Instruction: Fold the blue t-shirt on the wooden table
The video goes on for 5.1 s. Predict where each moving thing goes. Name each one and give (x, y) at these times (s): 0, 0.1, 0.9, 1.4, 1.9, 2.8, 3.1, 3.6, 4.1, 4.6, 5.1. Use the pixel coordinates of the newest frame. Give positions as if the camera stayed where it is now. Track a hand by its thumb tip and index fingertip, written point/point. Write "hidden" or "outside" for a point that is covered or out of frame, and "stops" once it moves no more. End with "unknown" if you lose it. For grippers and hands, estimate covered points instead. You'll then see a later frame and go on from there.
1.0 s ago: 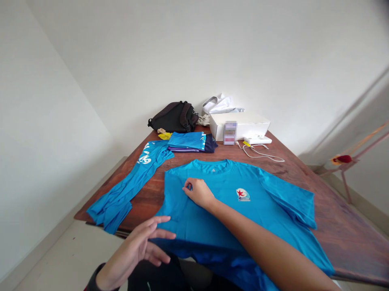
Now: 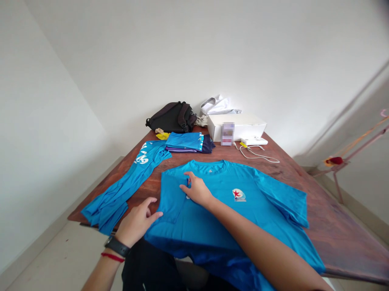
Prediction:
left hand: (161, 210)/(157, 201) (163, 202)/(159, 195) (172, 176)/(171, 173) (182, 180)/(184, 174) (182, 176)/(175, 175) (178, 168)/(173, 170) (187, 191)/(190, 180) (184, 193)/(186, 180) (179, 191)/(180, 178) (161, 216)/(167, 181) (162, 215)/(171, 202)
right hand: (181, 185)/(184, 175) (182, 183)/(184, 174) (184, 178)/(188, 183) (188, 176)/(191, 185) (189, 177)/(192, 186) (191, 181)/(190, 179) (192, 180)/(193, 179) (191, 180)/(192, 180) (182, 195)/(184, 192) (178, 205)/(183, 194) (176, 208)/(181, 197)

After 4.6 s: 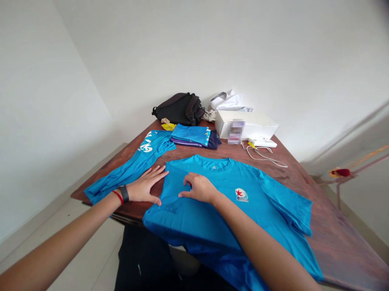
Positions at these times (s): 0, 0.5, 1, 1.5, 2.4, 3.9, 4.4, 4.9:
left hand: (161, 205)/(169, 172) (162, 204)/(172, 193) (188, 179)/(193, 170) (186, 177)/(190, 167) stops
right hand: (179, 197)/(185, 186) (177, 199)/(182, 189) (175, 208)/(185, 199) (172, 213)/(184, 199) (173, 213)/(183, 199) (172, 203)/(183, 199) (173, 204)/(182, 199) (175, 198)/(182, 198)

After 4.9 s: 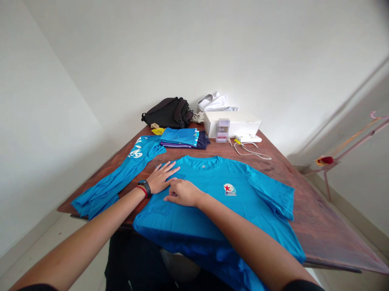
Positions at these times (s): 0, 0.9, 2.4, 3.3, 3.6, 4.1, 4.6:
blue t-shirt with red star badge: (207, 213) (207, 213) (205, 213) (201, 217) (200, 216) (199, 216) (204, 213)
right hand: (165, 200)/(172, 199) (165, 201)/(172, 199) (181, 178)/(182, 173) (183, 174)/(181, 174) (179, 176)/(179, 172) (164, 206)/(164, 184) (165, 206)/(163, 183)

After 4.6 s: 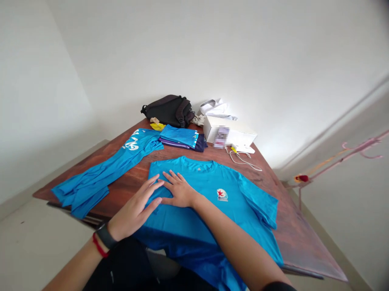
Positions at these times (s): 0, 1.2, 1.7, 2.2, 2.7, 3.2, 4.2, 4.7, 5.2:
left hand: (159, 198)/(164, 182) (171, 194)/(172, 178) (176, 195)/(179, 177) (249, 212)/(246, 199) (251, 185)/(249, 184) (238, 186)/(233, 179) (248, 175)/(245, 172) (245, 176)/(243, 173) (244, 176)/(242, 172)
right hand: (159, 203)/(158, 180) (186, 178)/(192, 168) (270, 194)/(271, 191) (266, 193)/(278, 197) (253, 178)/(255, 179) (241, 175)/(240, 173) (266, 220)/(263, 222) stops

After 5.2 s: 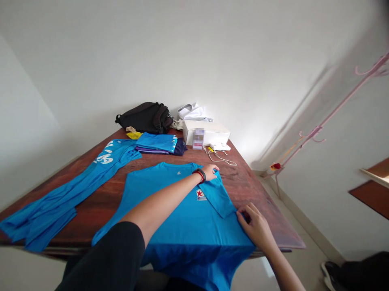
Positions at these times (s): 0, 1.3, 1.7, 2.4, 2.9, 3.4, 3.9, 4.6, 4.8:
left hand: (221, 173)/(220, 170) (219, 175)/(224, 172) (221, 174)/(226, 173) (233, 205)/(231, 183) (232, 195)/(225, 177) (233, 195)/(226, 175) (237, 218)/(233, 194) (227, 215)/(227, 213) (229, 215)/(228, 209)
right hand: (238, 213)/(238, 216) (234, 211)/(227, 206) (234, 212)/(229, 204) (239, 212)/(232, 208) (240, 215)/(233, 210) (238, 216)/(234, 212) stops

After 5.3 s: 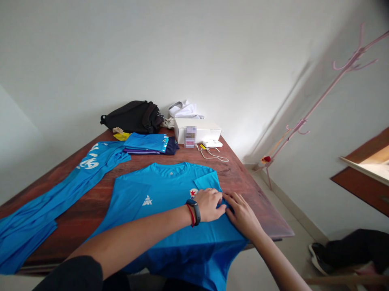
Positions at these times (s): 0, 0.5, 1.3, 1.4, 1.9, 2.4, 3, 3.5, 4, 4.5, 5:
left hand: (225, 206)/(220, 203) (223, 194)/(220, 180) (223, 195)/(217, 173) (223, 192)/(217, 173) (223, 188)/(217, 174) (223, 187)/(217, 173) (222, 185)/(216, 173) (221, 185)/(216, 173) (224, 188)/(220, 186) (224, 232)/(208, 235) (211, 228)/(205, 244)
right hand: (227, 206)/(220, 196) (232, 210)/(221, 197) (231, 215)/(225, 200) (230, 214)/(225, 200) (230, 214)/(225, 200) (232, 215)/(228, 204) (237, 232)/(246, 241) (235, 253)/(240, 258) unknown

